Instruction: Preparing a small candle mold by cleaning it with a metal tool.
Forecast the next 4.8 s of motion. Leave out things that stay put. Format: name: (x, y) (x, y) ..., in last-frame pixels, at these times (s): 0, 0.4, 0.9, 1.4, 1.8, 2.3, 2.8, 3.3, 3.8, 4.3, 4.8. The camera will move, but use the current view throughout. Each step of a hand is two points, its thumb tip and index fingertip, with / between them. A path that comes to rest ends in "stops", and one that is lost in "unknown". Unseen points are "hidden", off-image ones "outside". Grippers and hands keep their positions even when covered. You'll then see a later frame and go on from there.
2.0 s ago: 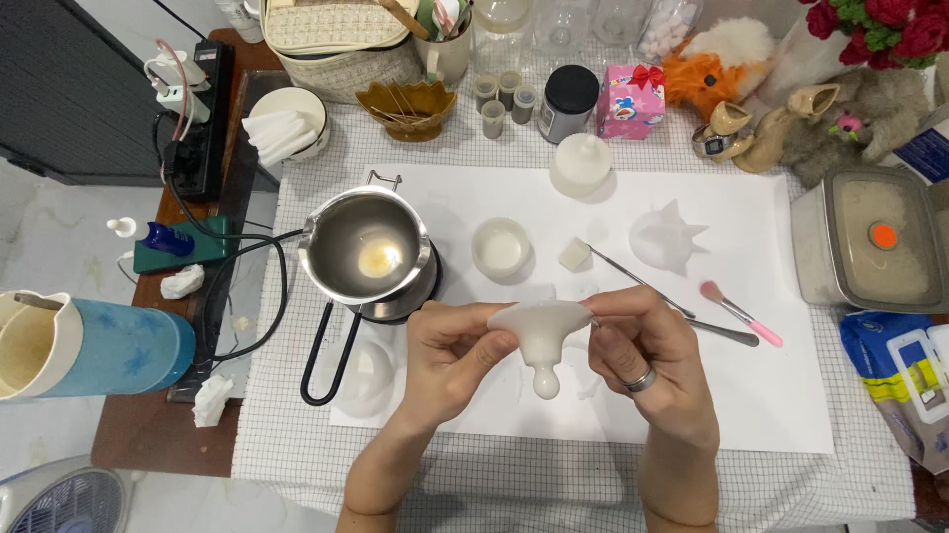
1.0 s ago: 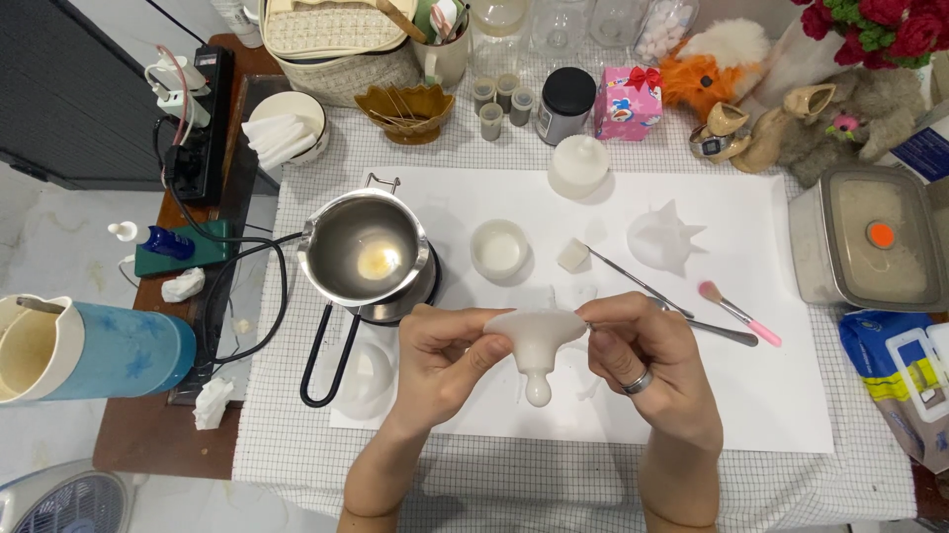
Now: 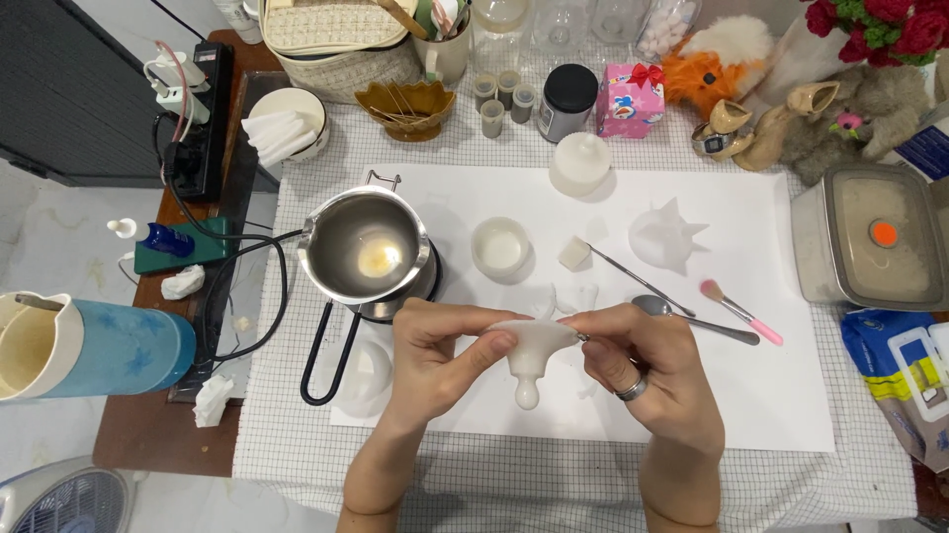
white conical lid with knob: (529, 351) (526, 356) (533, 355) (531, 357) (530, 354) (527, 361) (523, 358) (528, 364) (503, 295) (520, 275) (537, 289)
thin metal scraping tool: (586, 339) (586, 341) (584, 341) (582, 344) (576, 337) (582, 346) (575, 349) (577, 347) (607, 312) (657, 313) hidden
left hand: (513, 332)/(523, 324) (513, 336)/(520, 328) (519, 337)/(527, 328) (516, 339)/(524, 330) (519, 340)/(523, 327) (516, 342)/(523, 333) (514, 339)/(522, 329) (520, 345)/(528, 335) (480, 260)/(508, 266) (525, 313)/(512, 213) (533, 327)/(534, 285)
right hand: (590, 347)/(571, 330) (590, 349)/(566, 336) (589, 348)/(567, 332) (588, 348)/(567, 332) (583, 340)/(562, 324) (582, 347)/(563, 337) (580, 353)/(557, 331) (580, 352)/(561, 338) (605, 312)/(588, 306) (606, 301)/(602, 327) (592, 326)/(620, 305)

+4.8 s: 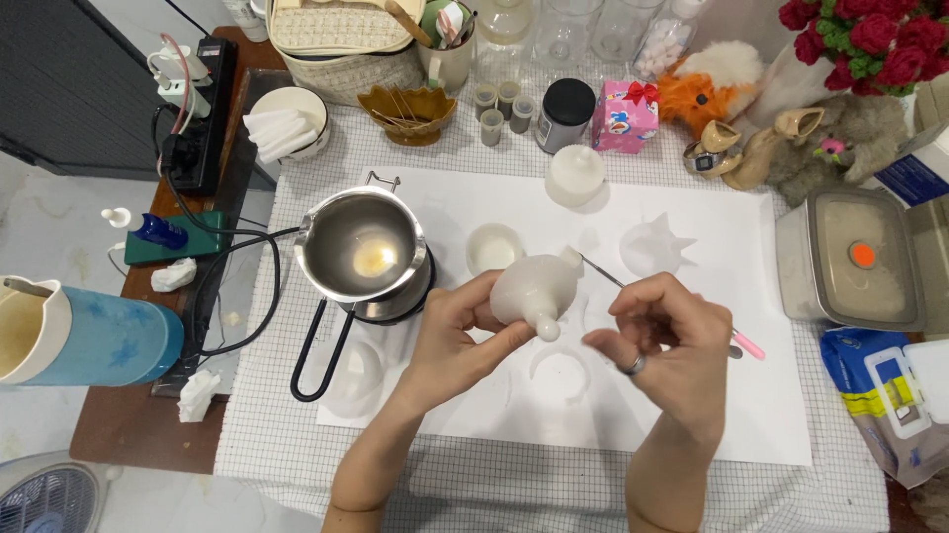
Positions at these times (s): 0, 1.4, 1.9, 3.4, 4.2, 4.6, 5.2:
white conical lid with knob: (534, 293) (564, 287) (554, 281) (501, 319) (506, 323) stops
thin metal scraping tool: hidden (650, 307) hidden (569, 334) (575, 348) (583, 367) (587, 373)
left hand: (529, 330)/(531, 289) (528, 302)/(544, 275) (528, 300)/(525, 238) (524, 330)/(476, 262) (530, 332)/(491, 264) (534, 336)/(495, 268) (534, 339)/(501, 269)
right hand: (586, 331)/(614, 312) (596, 283)/(605, 306) (584, 300)/(600, 326) (571, 340)/(548, 311) (573, 342)/(555, 319) (575, 338)/(556, 322) (580, 345)/(557, 321)

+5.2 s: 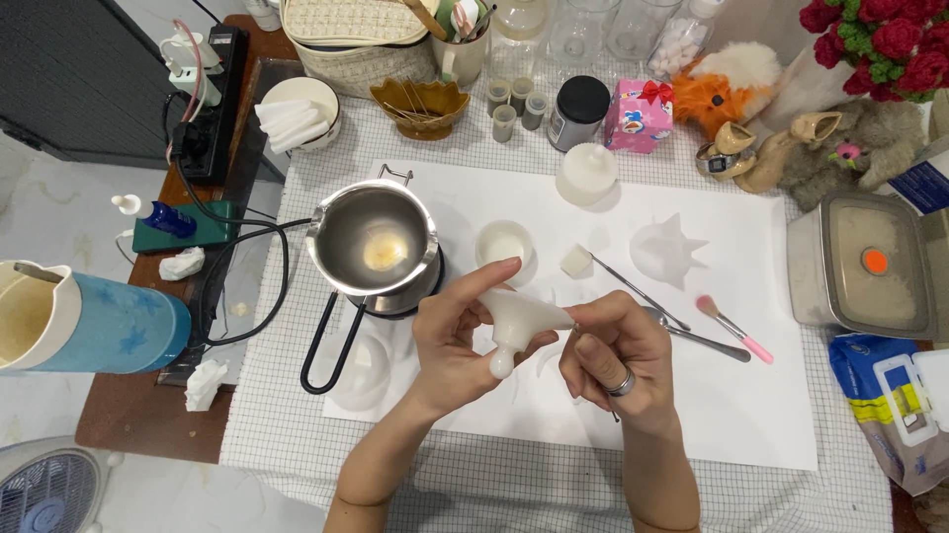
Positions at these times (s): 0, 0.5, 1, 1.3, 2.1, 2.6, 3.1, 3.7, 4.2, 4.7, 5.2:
thin metal scraping tool: (593, 370) (597, 369) (599, 370) (600, 370) (593, 372) (594, 373) (579, 335) (571, 337) (578, 340) (604, 374) (600, 377)

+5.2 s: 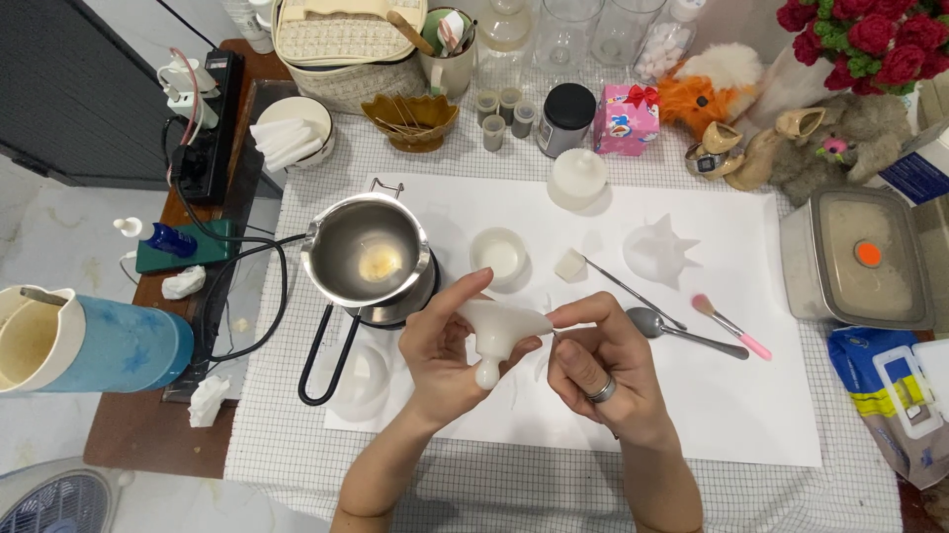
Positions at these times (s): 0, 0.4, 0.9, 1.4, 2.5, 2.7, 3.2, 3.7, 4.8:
white conical lid with knob: (500, 330) (501, 336) (503, 318) (507, 327) (510, 334) (508, 332) (513, 338) (517, 343) (522, 350)
thin metal scraping tool: (584, 382) (581, 381) (566, 328) (568, 331) (571, 337) (569, 337) (573, 337) hidden (580, 346)
left hand: (521, 341)/(477, 271) (532, 345)/(490, 279) (523, 336)/(487, 266) (520, 339)/(494, 274) (524, 346)/(504, 282) (520, 342)/(497, 277) (527, 350)/(504, 284) (539, 352)/(516, 295) (509, 350)/(527, 300)
right hand: (567, 350)/(547, 325) (566, 340)/(551, 321) (569, 335)/(548, 312) (572, 335)/(551, 317) (576, 343)/(554, 322) (575, 343)/(550, 322) (579, 344)/(556, 326) (581, 349)/(565, 333) (587, 351)/(567, 335)

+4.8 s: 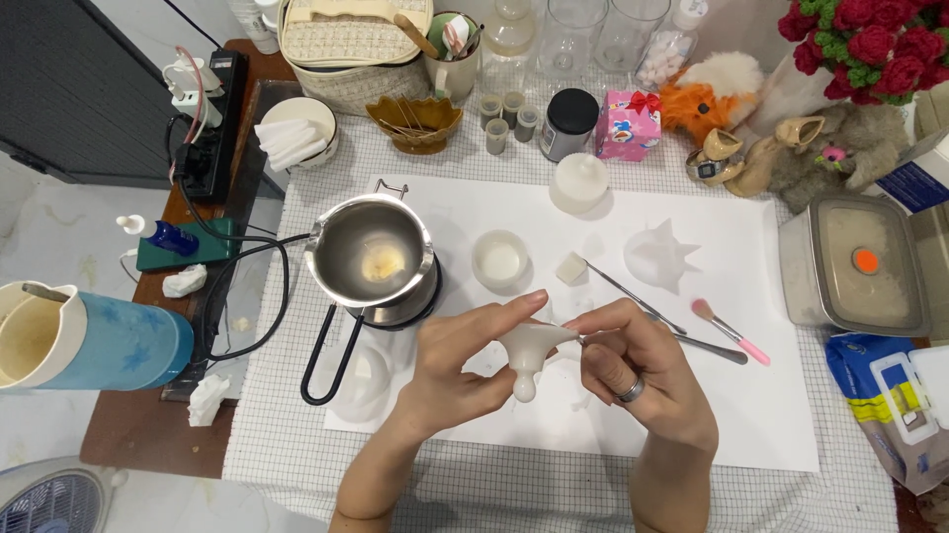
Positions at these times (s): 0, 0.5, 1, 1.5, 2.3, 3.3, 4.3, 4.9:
white conical lid with knob: (529, 349) (524, 340) (524, 355) (504, 325) (509, 289) (569, 267) (504, 280) (496, 282)
thin metal scraping tool: (586, 346) (582, 366) (573, 368) (644, 343) (621, 304) hidden (634, 323) (638, 324)
left hand: (516, 349)/(536, 300) (551, 374)/(538, 271) (554, 381)/(555, 314) (543, 338)/(492, 241) (495, 323)/(493, 216) (529, 277)/(545, 234) (465, 245)/(540, 217) (460, 247)/(523, 224)
right hand: (593, 351)/(574, 336) (597, 369)/(578, 337) (585, 369)/(567, 332) (591, 337)/(595, 350) (580, 288)/(583, 306) (589, 266)/(596, 295) (658, 303)/(621, 272) (660, 256)/(635, 275)

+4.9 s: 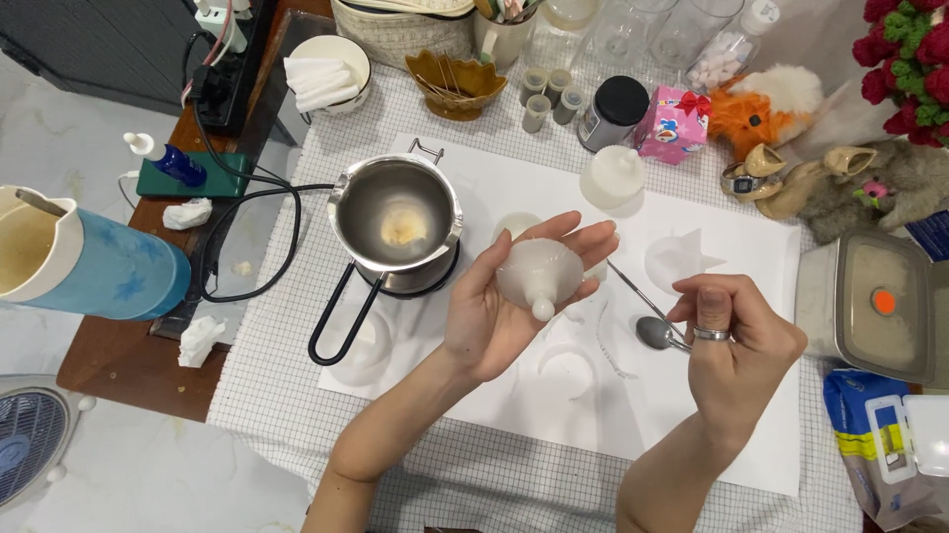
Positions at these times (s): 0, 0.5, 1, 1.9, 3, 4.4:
white conical lid with knob: (540, 275) (555, 284) (633, 266) (609, 261) (611, 291) (632, 310)
thin metal scraping tool: (678, 341) (651, 353) hidden hidden hidden (754, 333)
round white cup-shaped candle base: (517, 228) (517, 228) (517, 228) (532, 244) (617, 286) (582, 269)
left hand: (509, 233)/(578, 218) (530, 242)/(578, 211) (551, 259)/(572, 246) (530, 280)/(532, 194) (626, 330)/(567, 236) (524, 248)/(599, 260)
right hand: (717, 276)/(681, 289) (565, 332)/(598, 291) (630, 276)/(642, 264) (614, 263)/(621, 252) (637, 325)/(672, 300) (626, 348)/(650, 317)

